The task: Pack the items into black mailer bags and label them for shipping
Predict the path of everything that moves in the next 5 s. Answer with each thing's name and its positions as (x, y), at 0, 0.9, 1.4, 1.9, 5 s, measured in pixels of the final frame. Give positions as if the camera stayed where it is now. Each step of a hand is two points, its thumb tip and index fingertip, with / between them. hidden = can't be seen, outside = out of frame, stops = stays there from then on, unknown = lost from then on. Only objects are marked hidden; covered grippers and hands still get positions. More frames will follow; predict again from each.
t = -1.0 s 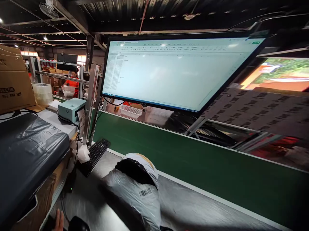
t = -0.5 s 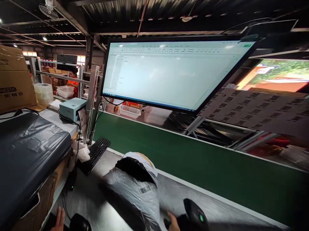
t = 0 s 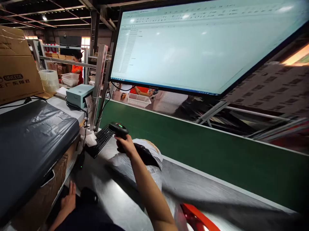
black handheld barcode scanner: (119, 132) hidden hidden outside outside

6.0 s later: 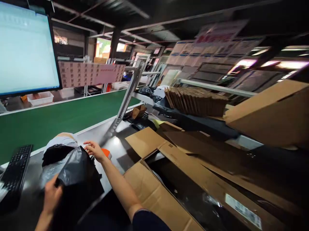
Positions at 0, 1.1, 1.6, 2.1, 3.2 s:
torn white parcel with black contents: (59, 149) (67, 153) (81, 153) (81, 153) (75, 157)
black plastic mailer bag: (75, 176) (9, 198) (57, 156) (43, 160) (50, 189)
left hand: (62, 180)/(63, 178) outside (57, 141)/(55, 143) unknown
right hand: (85, 146)/(85, 146) (77, 156)/(80, 152) (99, 149)/(100, 147) (60, 165)/(60, 162) (72, 150)/(78, 146)

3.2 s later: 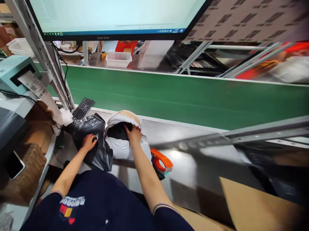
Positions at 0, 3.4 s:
torn white parcel with black contents: (124, 135) (161, 194)
black plastic mailer bag: (93, 140) (112, 126)
left hand: (95, 140)/(94, 136) (104, 146)/(103, 143)
right hand: (124, 126)/(131, 126) (184, 201)/(202, 227)

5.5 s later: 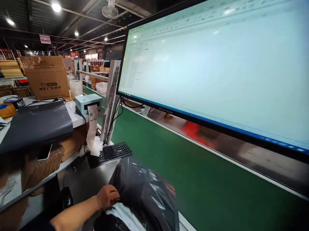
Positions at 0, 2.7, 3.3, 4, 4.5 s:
black plastic mailer bag: (145, 192) (157, 196) (153, 199) (158, 201) (151, 209)
left hand: (119, 201)/(117, 201) (121, 186)/(121, 186) (120, 196)/(115, 192) (116, 198)/(113, 194) (117, 199)/(115, 199)

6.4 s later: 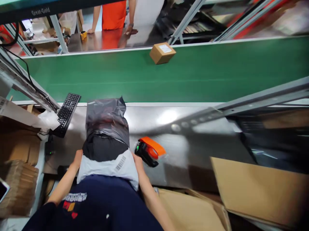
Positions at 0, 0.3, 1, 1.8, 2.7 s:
black plastic mailer bag: (107, 119) (108, 120) (108, 129) (104, 120) (105, 122)
left hand: (90, 153)/(87, 156) (86, 151)/(85, 152) (89, 150)/(88, 149) (89, 145)/(85, 143) (90, 143)/(85, 144)
right hand: (127, 156)/(125, 157) (129, 156)/(126, 155) (128, 150)/(129, 153) (120, 144)/(119, 142) (114, 141)/(115, 145)

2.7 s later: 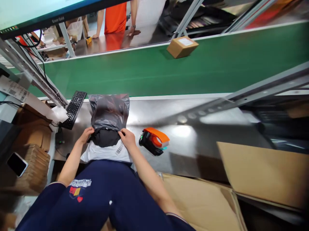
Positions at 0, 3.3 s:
black plastic mailer bag: (110, 112) (109, 134)
left hand: (96, 132)/(92, 133) (87, 158)/(90, 162)
right hand: (118, 130)/(120, 133) (135, 163)/(132, 162)

